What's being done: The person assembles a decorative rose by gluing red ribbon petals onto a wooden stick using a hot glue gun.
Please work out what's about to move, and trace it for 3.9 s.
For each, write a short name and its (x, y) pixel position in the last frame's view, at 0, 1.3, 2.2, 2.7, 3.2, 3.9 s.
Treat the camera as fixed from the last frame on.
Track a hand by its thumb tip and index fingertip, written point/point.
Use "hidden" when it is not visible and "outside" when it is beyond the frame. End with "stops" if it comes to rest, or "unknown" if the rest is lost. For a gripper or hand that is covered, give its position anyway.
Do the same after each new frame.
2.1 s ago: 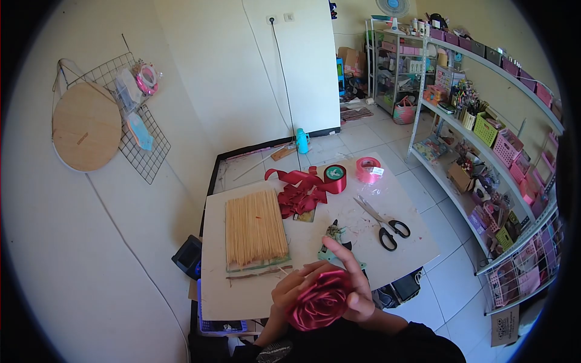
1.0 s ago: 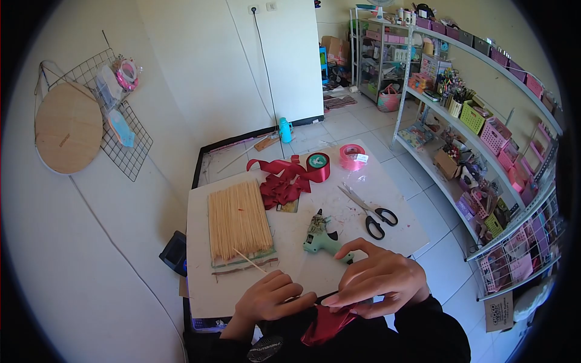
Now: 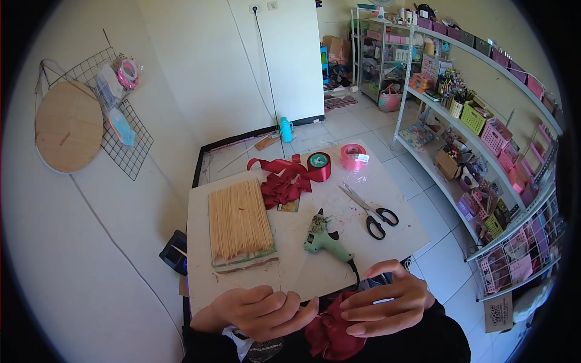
red ribbon rose on wooden stick: (334, 330) (316, 313) (282, 268) (281, 258) (288, 278) (265, 299)
left hand: (292, 304)/(309, 302) (307, 288)/(310, 284) (309, 276)/(298, 260) (300, 278)/(273, 251) (296, 300)/(279, 273) (263, 286)/(259, 277)
right hand: (358, 326)/(348, 326) (331, 303)/(338, 271) (302, 276)/(297, 260) (295, 278)/(294, 273) (289, 285)/(288, 276) (288, 279)/(280, 269)

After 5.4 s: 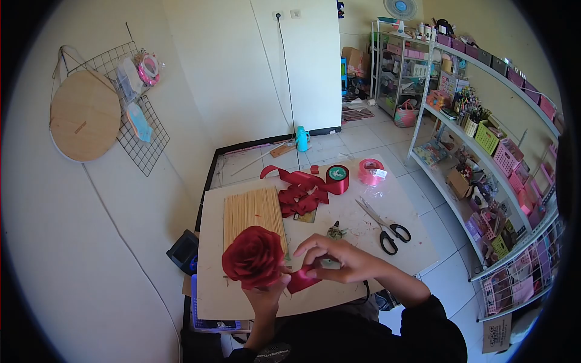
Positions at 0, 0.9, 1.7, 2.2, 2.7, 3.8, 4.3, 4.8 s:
red ribbon rose on wooden stick: (253, 258) (233, 261) (238, 265) (236, 264) (233, 256) (266, 279) (260, 335) (257, 338)
mint green hot glue gun: (336, 236) (347, 261) (320, 293) (331, 281) (340, 246) (337, 251) stops
red ribbon petal: (303, 280) (283, 262) (288, 263) (288, 264) (294, 279) (343, 275) (294, 304) (285, 316)
left hand: (286, 275)/(267, 258) (274, 260)/(262, 259) (278, 262)/(264, 258) (279, 263)/(266, 260) (282, 271)/(268, 267) (289, 288)/(272, 262) (289, 313)/(292, 305) (301, 320)/(294, 307)
right hand: (313, 273)/(299, 254) (341, 281)/(343, 276) (319, 314)/(322, 297) (328, 302)/(333, 289) (344, 262)/(351, 245) (357, 268)/(356, 266) (313, 314)/(321, 307) (305, 325)/(314, 317)

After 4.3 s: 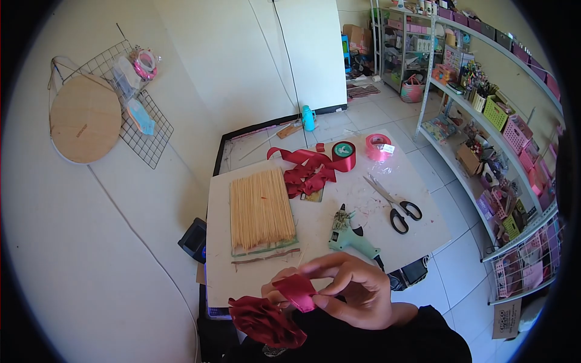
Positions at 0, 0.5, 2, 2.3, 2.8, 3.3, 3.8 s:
red ribbon rose on wooden stick: (265, 323) (263, 326) (307, 285) (308, 287) (308, 289) (311, 289) (318, 279)
red ribbon petal: (296, 291) (287, 304) hidden hidden hidden hidden hidden
left hand: (294, 299)/(298, 290) (308, 306)/(300, 292) (308, 303)/(300, 294) (309, 304)/(301, 292) (310, 304)/(303, 290) (316, 300)/(310, 283) (331, 289)/(327, 270)
right hand: (316, 301)/(324, 295) (308, 313)/(317, 305) (348, 267)/(339, 241) (348, 271)/(339, 245) (347, 274)/(336, 250) (333, 299)/(335, 245) (328, 298)/(355, 239)

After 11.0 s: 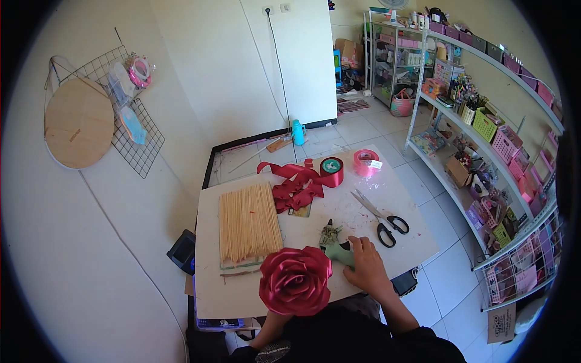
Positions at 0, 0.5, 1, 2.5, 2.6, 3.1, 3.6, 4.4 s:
red ribbon rose on wooden stick: hidden hidden (280, 280) (298, 311) (299, 311) (302, 309) (304, 306) (301, 298)
mint green hot glue gun: (334, 246) (358, 226) (378, 283) (356, 305) (357, 304) (352, 305) (353, 305) (350, 311)
right hand: (348, 265)/(352, 237) (355, 256)/(354, 234) (386, 313)/(364, 289) (365, 340)/(359, 312) (366, 340)/(360, 312) (365, 337)/(360, 311) (366, 332)/(367, 310) (378, 317)/(355, 288)

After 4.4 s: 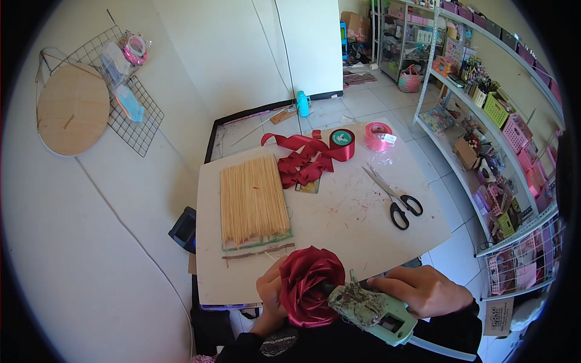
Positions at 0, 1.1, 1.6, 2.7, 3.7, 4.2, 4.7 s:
red ribbon rose on wooden stick: (311, 287) (280, 275) (298, 291) (309, 286) (298, 284) stops
mint green hot glue gun: (370, 311) (354, 224) (359, 230) stops
left hand: (314, 280)/(305, 264) (280, 278)/(285, 261) (294, 279)/(301, 265) (309, 274)/(309, 258) (316, 276)/(318, 255) (314, 274)/(319, 257) (308, 269)/(315, 255)
right hand: (393, 309)/(373, 279) (365, 241)/(372, 220) (348, 278)/(356, 237) (323, 290)/(328, 275) (327, 291)/(323, 274) (321, 292)/(316, 276) (320, 293)/(315, 277)

